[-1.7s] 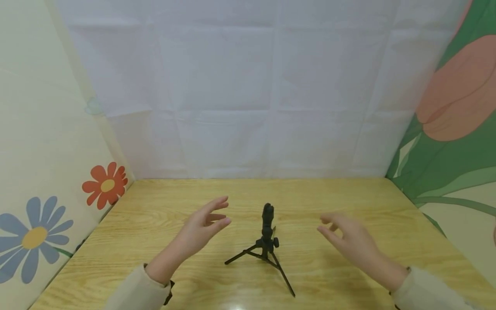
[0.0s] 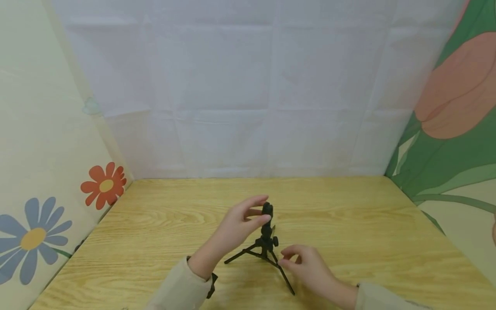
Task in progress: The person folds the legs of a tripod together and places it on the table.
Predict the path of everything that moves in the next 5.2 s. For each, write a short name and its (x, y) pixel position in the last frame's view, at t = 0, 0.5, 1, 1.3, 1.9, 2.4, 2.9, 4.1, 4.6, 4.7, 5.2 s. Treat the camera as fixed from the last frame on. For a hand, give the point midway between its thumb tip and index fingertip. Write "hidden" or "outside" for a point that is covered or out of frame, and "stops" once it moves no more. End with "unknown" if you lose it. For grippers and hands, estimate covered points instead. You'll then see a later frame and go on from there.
small black tripod: (266, 242) (266, 241) (270, 238) (272, 236) (273, 234) (272, 232) (272, 232) (271, 226) stops
left hand: (261, 206) (265, 208) (271, 207) (273, 207) (276, 204) (274, 202) (274, 202) (272, 197) (271, 197) (271, 196) (275, 197)
right hand: (270, 259) (265, 265) (270, 262) (274, 259) (277, 253) (275, 250) (280, 252) (273, 243) stops

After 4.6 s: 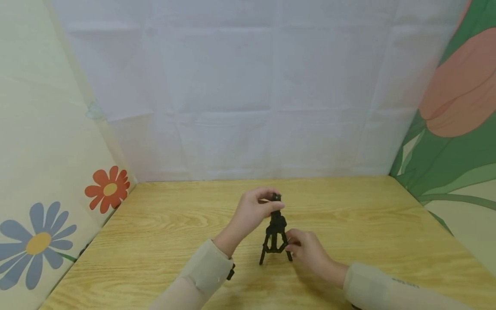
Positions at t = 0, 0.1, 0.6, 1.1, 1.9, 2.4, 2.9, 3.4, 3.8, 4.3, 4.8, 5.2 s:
left hand: (274, 199) (274, 198) (278, 199) (277, 201) (262, 233) (265, 238) (266, 237) (266, 237) (266, 238) (264, 243) (267, 245) (267, 248)

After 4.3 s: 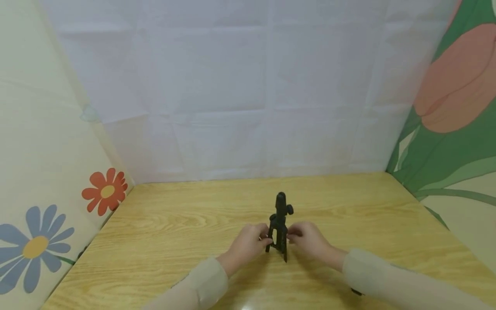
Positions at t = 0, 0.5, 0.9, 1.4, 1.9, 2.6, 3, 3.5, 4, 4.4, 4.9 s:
left hand: (263, 241) (265, 244) (266, 246) (263, 239) (264, 232) (269, 232) stops

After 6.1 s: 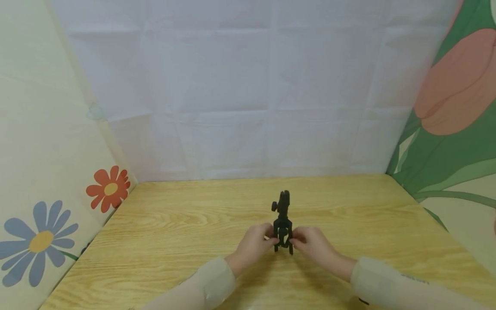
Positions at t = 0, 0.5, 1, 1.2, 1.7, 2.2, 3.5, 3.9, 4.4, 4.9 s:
left hand: (270, 240) (264, 235) (270, 227) (274, 228) (274, 230) (274, 231) (274, 232) (270, 213) (277, 195) (271, 199)
right hand: (281, 242) (283, 236) (284, 231) (283, 230) (281, 230) (280, 230) (278, 235) (275, 234) (276, 236) (281, 241)

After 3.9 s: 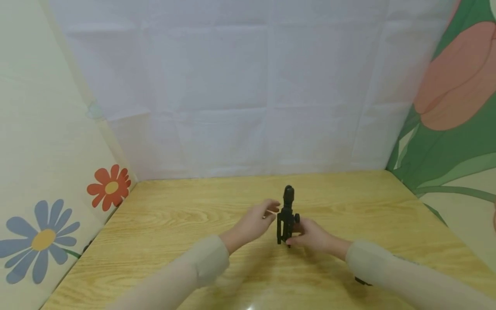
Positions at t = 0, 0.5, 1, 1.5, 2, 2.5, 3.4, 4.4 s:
small black tripod: (287, 216) (286, 215) (285, 217) (285, 220) (285, 223) (283, 226) (282, 234) (280, 241)
left hand: (270, 210) (277, 191) (271, 195) (259, 204) (248, 216) (244, 227) (246, 240) (244, 247)
right hand: (275, 231) (276, 232) (280, 238) (290, 235) (294, 232) (295, 230) (294, 236) (292, 241)

